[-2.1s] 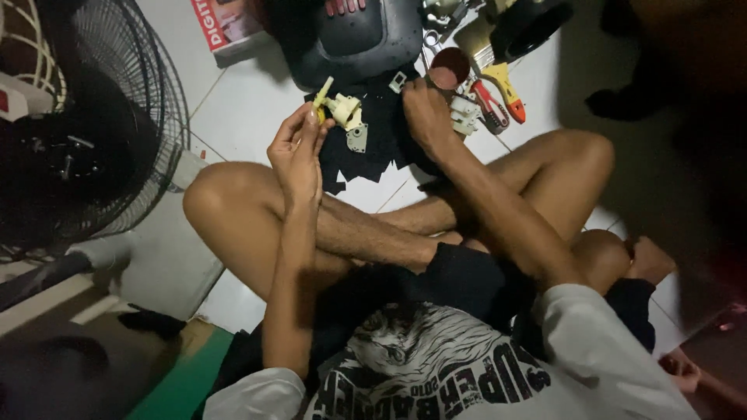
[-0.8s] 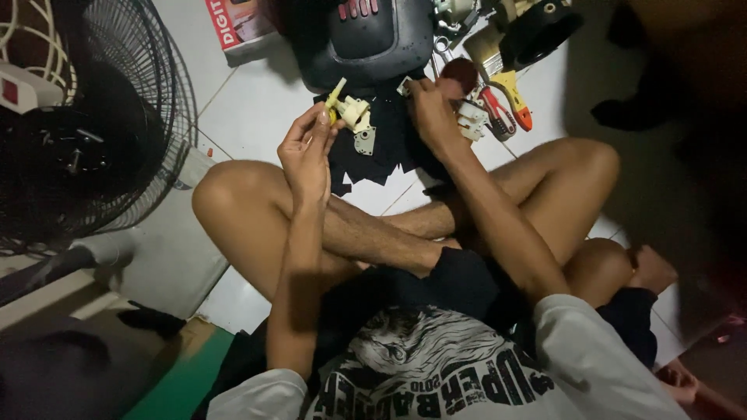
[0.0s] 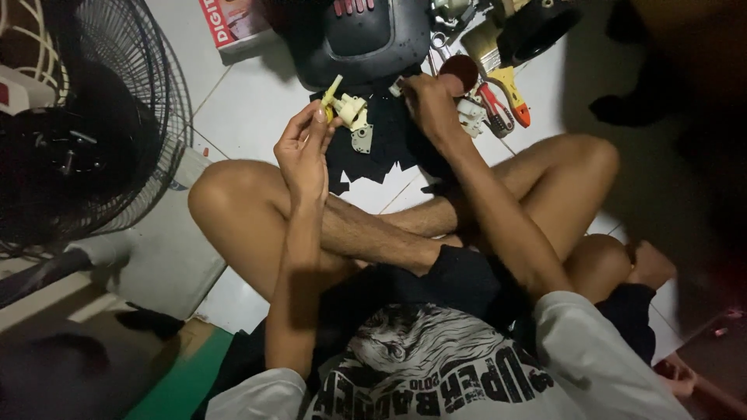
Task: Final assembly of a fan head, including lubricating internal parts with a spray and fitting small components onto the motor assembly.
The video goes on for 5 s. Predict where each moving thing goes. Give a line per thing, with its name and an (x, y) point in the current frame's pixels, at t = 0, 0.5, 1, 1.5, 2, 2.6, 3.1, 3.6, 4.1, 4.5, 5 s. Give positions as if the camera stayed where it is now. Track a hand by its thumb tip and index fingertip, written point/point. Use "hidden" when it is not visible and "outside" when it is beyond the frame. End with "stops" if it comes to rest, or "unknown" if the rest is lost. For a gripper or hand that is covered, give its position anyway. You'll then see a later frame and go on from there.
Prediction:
small white square plastic bracket: (397, 86) (399, 81) (385, 96) (384, 96) (407, 80) (410, 97) (396, 87) stops
right hand: (408, 95)/(402, 88) (415, 98)/(408, 87) (415, 100)/(401, 75) (390, 106)/(395, 91) (414, 87)/(413, 77) (407, 110)/(405, 89) (404, 120)/(403, 116) (396, 116)/(399, 111) (423, 102)/(417, 95) (426, 93)/(419, 84) (387, 103)/(385, 96)

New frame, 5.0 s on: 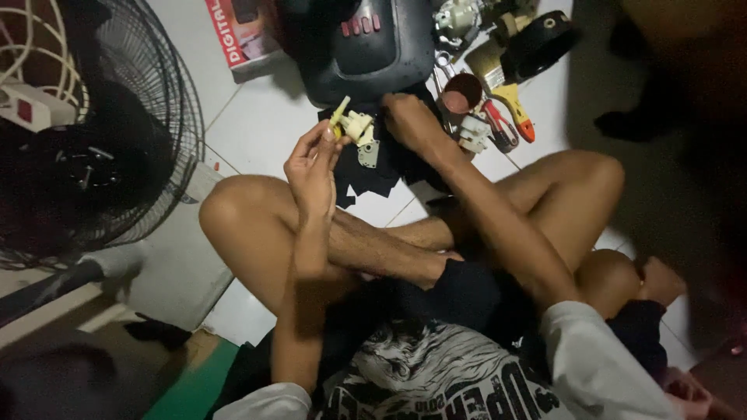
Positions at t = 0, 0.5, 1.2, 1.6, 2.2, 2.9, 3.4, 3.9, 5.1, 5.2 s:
pale yellow plastic shaft: (340, 111) (338, 110) (370, 115) (403, 132) (453, 119) (412, 126) (399, 101) hidden hidden (421, 112)
small yellow gear: (337, 132) (335, 131) (352, 135) (367, 139) (388, 138) (383, 137) (378, 136) (378, 136) hidden hidden
black wiping rag: (441, 211) (441, 211) (441, 211) (441, 211) (441, 211) (427, 211) (422, 211) (402, 218) hidden hidden
left hand: (328, 133)/(325, 122) (326, 132)/(322, 121) (352, 136)/(347, 122) (379, 151)/(378, 139) (390, 145)/(391, 135) (396, 126)/(392, 122) (380, 99)/(376, 99) (424, 137)/(428, 141) (437, 127)/(432, 127) (430, 124)/(411, 74)
right hand: (391, 117)/(389, 110) (427, 118)/(417, 102) (406, 109)/(400, 96) (425, 129)/(421, 95) (475, 120)/(474, 114) (425, 139)/(426, 118) (429, 209)/(433, 198) (454, 152)/(462, 143) (446, 136)/(430, 120) (440, 116)/(423, 97)

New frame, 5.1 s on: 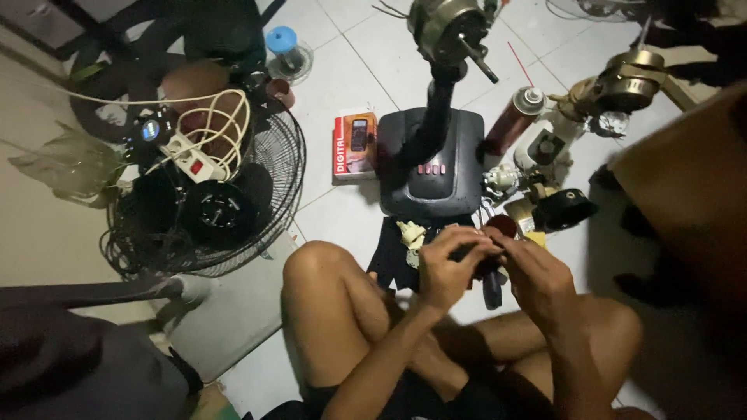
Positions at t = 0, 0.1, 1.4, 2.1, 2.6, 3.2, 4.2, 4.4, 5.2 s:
pale yellow plastic shaft: hidden (486, 230) (490, 241) (475, 241) (479, 235) (485, 229) (482, 243) (482, 241) (494, 243)
black wiping rag: (473, 254) (481, 236) (520, 240) (490, 227) (503, 233) (510, 223) (492, 237) (490, 235) (494, 257)
left hand: (496, 243)/(492, 243) (491, 240)/(482, 205) (498, 252)/(478, 223) (466, 244)/(467, 236) (479, 232)/(484, 231) (471, 219)/(484, 229) (468, 250)/(477, 246) (468, 256)/(478, 243) (463, 252)/(457, 243)
right hand: (502, 251)/(492, 237) (500, 236)/(490, 220) (502, 253)/(495, 243) (487, 250)/(489, 238) (500, 249)/(500, 245) (497, 243)/(495, 235) (499, 257)/(502, 250) (503, 256)/(502, 253) (497, 272)/(513, 270)

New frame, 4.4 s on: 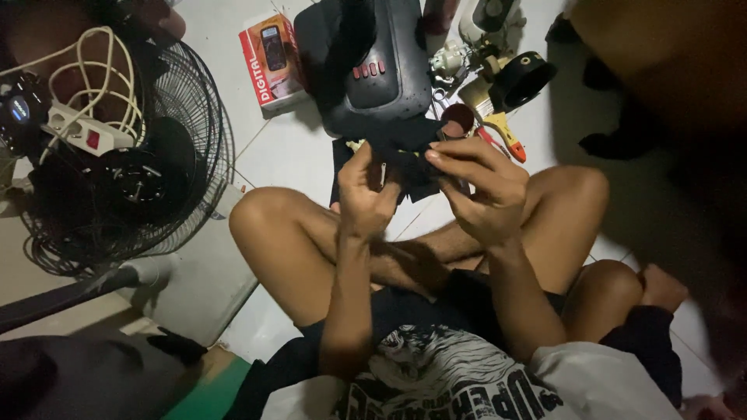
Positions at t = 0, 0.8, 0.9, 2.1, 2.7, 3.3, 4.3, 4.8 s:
pale yellow plastic shaft: (409, 152) (420, 151) (420, 151) (402, 155) (403, 157) (407, 167) (402, 162) (383, 147)
black wiping rag: (403, 146) (409, 172) (410, 172) (401, 188) (400, 174) (383, 181) (390, 179) (373, 167)
left hand: (401, 172)/(406, 155) (386, 171)/(379, 162) (390, 174)/(379, 166) (385, 166)/(378, 148) (383, 172)/(361, 148) (379, 193)/(357, 180) (379, 170)/(366, 160) (367, 160)/(352, 146)
right hand: (433, 164)/(428, 161) (430, 184)/(447, 177) (434, 179)/(452, 173) (424, 212)/(425, 193) (448, 164)/(449, 145) (425, 175)/(433, 164) (439, 160)/(423, 163) (413, 174)/(413, 171)

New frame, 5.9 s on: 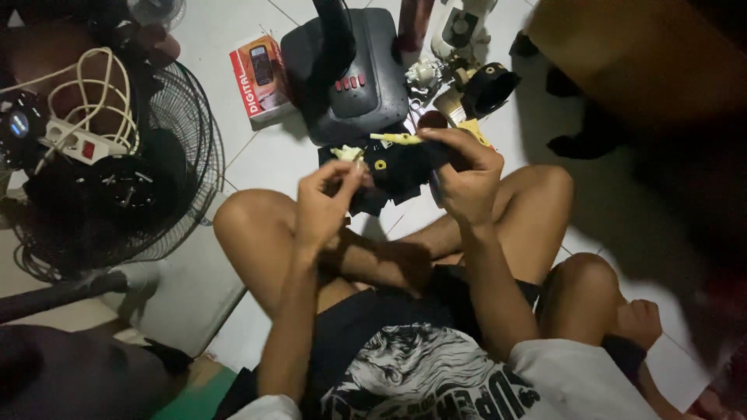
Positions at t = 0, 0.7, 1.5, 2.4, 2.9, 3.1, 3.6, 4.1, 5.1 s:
pale yellow plastic shaft: (397, 138) (395, 124) (400, 157) (403, 150) (402, 160) (404, 160) (406, 158) (430, 127) (422, 151)
black wiping rag: (430, 157) (468, 180) (420, 149) (425, 142) (424, 160) (426, 159) (427, 153) (441, 145) (486, 145)
left hand: (366, 169)/(368, 171) (371, 110)/(373, 99) (404, 127)/(406, 119) (414, 122)/(415, 115) (404, 132)/(408, 127) (409, 131)/(411, 127) (412, 133)/(415, 124) (427, 151)/(421, 120) (413, 174)/(419, 155)
right hand: (427, 150)/(424, 137) (484, 155)/(486, 141) (419, 150)/(405, 133) (428, 143)/(417, 127) (419, 151)/(408, 145) (426, 152)/(411, 140) (432, 151)/(423, 136) (424, 136)/(431, 131) (493, 146)/(499, 121)

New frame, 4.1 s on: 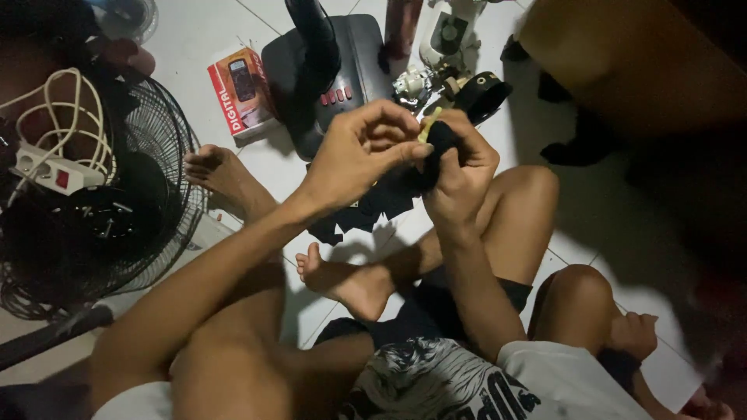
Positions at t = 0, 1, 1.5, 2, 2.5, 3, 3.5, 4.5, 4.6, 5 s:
pale yellow plastic shaft: (427, 128) (420, 152) (414, 135) (412, 126) (418, 134) (419, 133) (417, 133) (415, 126) stops
black wiping rag: (439, 146) (484, 144) (479, 127) (433, 138) (435, 146) (436, 150) (432, 153) (425, 153) (429, 152) (433, 147)
left hand: (425, 152)/(417, 121) (412, 176)/(417, 156) (412, 160)/(412, 141) (406, 151)/(409, 129) (413, 161)/(417, 136) (413, 161)/(415, 137) (411, 159)/(412, 138) (411, 149)/(411, 130) stops
right hand: (422, 137)/(428, 133) (492, 143)/(496, 120) (486, 124)/(478, 91) (436, 145)/(435, 120) (422, 142)/(431, 134) (428, 139)/(439, 135) (423, 142)/(430, 129) (431, 125)/(428, 121) (440, 120)/(432, 120) (426, 137)/(432, 125)

